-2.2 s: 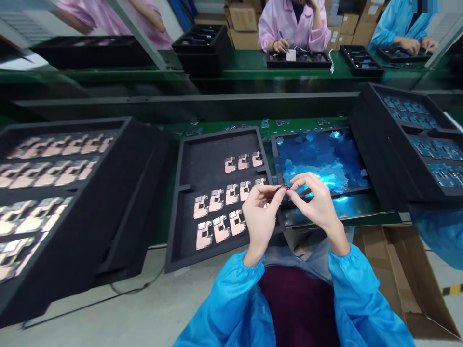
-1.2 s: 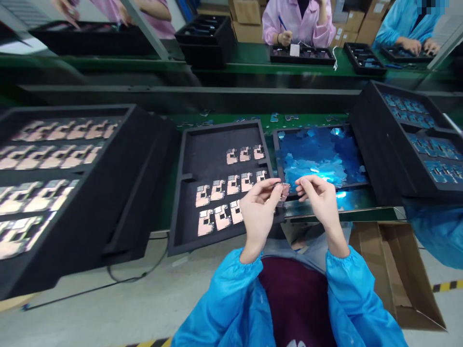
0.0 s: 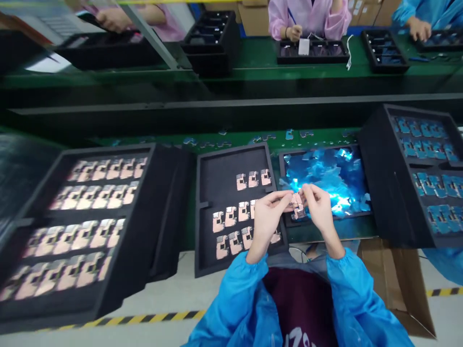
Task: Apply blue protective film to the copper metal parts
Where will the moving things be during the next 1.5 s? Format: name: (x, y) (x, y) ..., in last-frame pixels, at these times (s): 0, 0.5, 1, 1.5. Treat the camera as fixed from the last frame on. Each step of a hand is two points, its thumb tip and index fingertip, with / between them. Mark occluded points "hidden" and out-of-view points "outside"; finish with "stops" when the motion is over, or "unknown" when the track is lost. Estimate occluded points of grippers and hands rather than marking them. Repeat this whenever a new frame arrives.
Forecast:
copper metal part: (297, 204) (318, 186) (255, 215) (115, 198)
left hand: (295, 195)/(293, 194) (320, 163)/(310, 171) (215, 191)/(234, 194) outside/(131, 199)
right hand: (300, 187)/(298, 200) (341, 143)/(323, 186) (250, 213)/(264, 187) (77, 205)/(168, 178)

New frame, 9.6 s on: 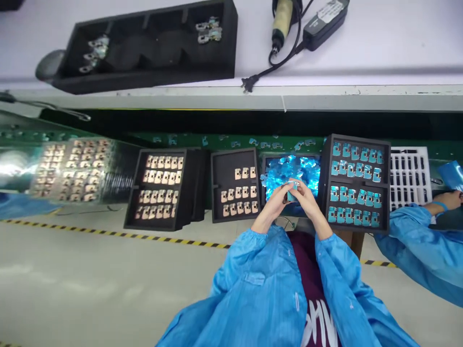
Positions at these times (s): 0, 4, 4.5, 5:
black foam tray of copper parts with one gap: hidden (158, 189) (195, 187) (230, 185)
small bunch of blue-filmed metal parts: (293, 188) (242, 199) (259, 200) (278, 202)
left hand: (295, 183)/(295, 185) (165, 213)/(164, 216) unknown
right hand: (289, 187)/(289, 180) (248, 191)/(258, 188) (263, 193)/(270, 190) (282, 195)/(288, 192)

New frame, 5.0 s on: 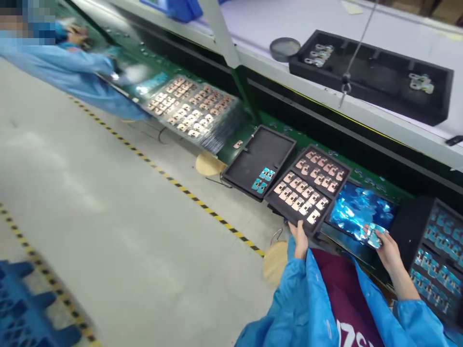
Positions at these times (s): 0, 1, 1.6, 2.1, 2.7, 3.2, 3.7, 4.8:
small bunch of blue-filmed metal parts: (373, 234) (251, 167) (250, 169) (250, 170) (247, 165) (247, 167) (247, 167) hidden
right hand: (374, 229)/(373, 227) (256, 168)/(259, 171) (253, 170)/(257, 172) (259, 175)/(259, 173) (266, 167)/(270, 167) (241, 160)/(239, 159) (322, 200)/(321, 193) (443, 222)/(446, 218)

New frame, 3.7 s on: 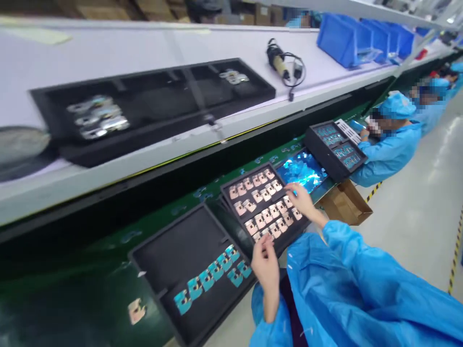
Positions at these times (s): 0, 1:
left hand: (268, 240)/(269, 233) (295, 140)/(293, 136)
right hand: (287, 193)/(282, 191) (318, 126)/(317, 124)

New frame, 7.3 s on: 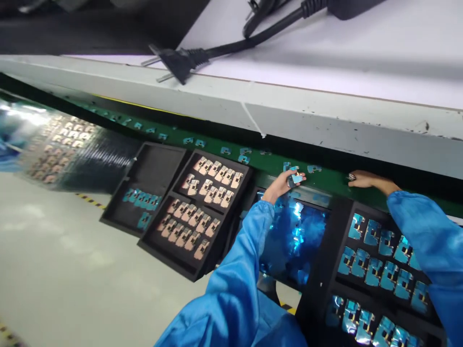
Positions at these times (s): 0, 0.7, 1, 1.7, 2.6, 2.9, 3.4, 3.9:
handful of blue-filmed metal parts: (296, 176) (292, 166) (290, 162) (256, 150) (239, 147) (244, 154) (195, 137) (73, 249)
handful of blue-filmed metal parts: (351, 177) (319, 166) (325, 165) (277, 154) (269, 156) (265, 165) (268, 166) (276, 162)
left hand: (301, 169)/(300, 174) (296, 170)/(290, 166) (301, 166)/(295, 165) (260, 156)/(258, 149) (240, 157)/(241, 152) (241, 160)/(245, 153) (199, 136)/(202, 138) (87, 240)/(90, 239)
right hand: (347, 184)/(350, 185) (322, 173)/(320, 166) (325, 172)/(325, 170) (275, 157)/(278, 149) (265, 162)/(265, 162) (265, 171)/(266, 164) (267, 169)/(270, 164) (273, 168)/(275, 165)

